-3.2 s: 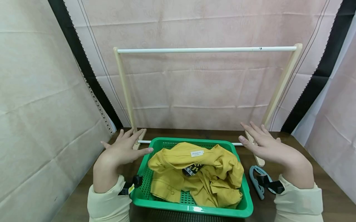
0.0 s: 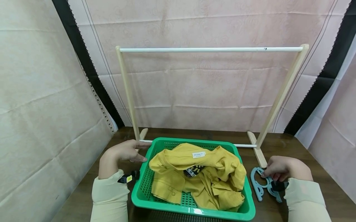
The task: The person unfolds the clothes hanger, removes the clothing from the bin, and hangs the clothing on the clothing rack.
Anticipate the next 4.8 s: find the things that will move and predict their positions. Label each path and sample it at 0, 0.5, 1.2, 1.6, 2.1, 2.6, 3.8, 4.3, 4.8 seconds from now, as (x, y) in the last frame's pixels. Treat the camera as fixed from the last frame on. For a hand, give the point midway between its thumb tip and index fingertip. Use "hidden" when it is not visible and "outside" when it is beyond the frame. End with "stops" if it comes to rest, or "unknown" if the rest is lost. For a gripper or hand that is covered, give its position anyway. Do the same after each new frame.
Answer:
blue folding clothes hanger: (258, 173) (256, 172) (253, 161) (250, 148) (249, 139) (249, 131) (237, 117) (222, 117) (215, 121)
right hand: (265, 176) (263, 174) (258, 165) (255, 153) (254, 145) (255, 136) (243, 124) (228, 126) (221, 130)

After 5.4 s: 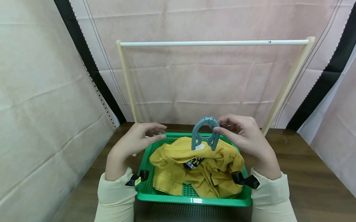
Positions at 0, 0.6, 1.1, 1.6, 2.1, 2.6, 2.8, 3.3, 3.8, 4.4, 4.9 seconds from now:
blue folding clothes hanger: (207, 122) (200, 128) (198, 129) (196, 127) (196, 130) (196, 129) stops
left hand: (164, 134) (188, 142) (188, 144) (186, 143) (185, 147) (187, 146) (187, 146) (186, 144) stops
right hand: (215, 130) (208, 135) (205, 136) (203, 141) (203, 144) stops

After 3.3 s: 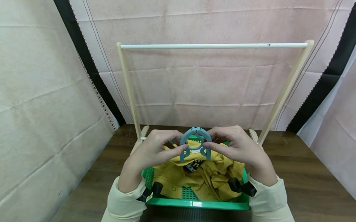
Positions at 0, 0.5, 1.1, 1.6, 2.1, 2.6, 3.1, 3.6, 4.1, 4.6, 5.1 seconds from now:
right hand: (204, 145) (204, 145) (203, 147) (203, 147) (205, 146) (207, 146) (208, 147) (211, 144) (214, 141) (217, 140) (220, 137)

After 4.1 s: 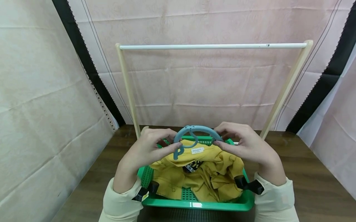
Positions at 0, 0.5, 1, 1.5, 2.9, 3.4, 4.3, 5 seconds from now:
blue folding clothes hanger: (191, 130) (190, 129) (190, 129) (190, 129) (194, 133) (194, 133) (196, 140) (196, 149)
right hand: (213, 142) (217, 140) (219, 137) (223, 133) (227, 127) (227, 128) (226, 131) (223, 136)

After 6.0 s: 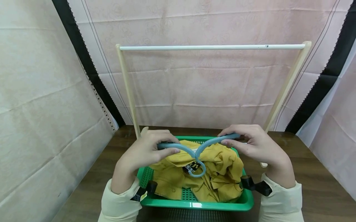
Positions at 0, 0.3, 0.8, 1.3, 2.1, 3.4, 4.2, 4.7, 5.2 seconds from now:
blue folding clothes hanger: (196, 157) (195, 140) (194, 131) (194, 124) (197, 120) (198, 119) (199, 120) (199, 121) (197, 125)
left hand: (178, 150) (163, 130) (157, 119) (157, 120) (157, 119) (157, 118) (157, 119) (159, 116) (156, 111)
right hand: (222, 141) (224, 133) (227, 125) (230, 120) (232, 116) (234, 114) (236, 111) (235, 109) (233, 110)

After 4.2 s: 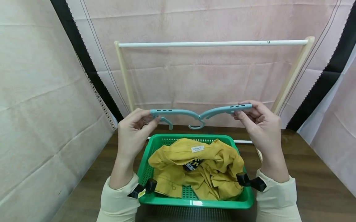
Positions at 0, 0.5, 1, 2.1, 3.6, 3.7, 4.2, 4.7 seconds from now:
blue folding clothes hanger: (199, 118) (199, 119) (197, 123) (197, 124) (196, 120) (194, 120) (193, 123) (197, 130)
left hand: (157, 117) (159, 114) (155, 110) (151, 114) (146, 114) (146, 114) (144, 111) (148, 121)

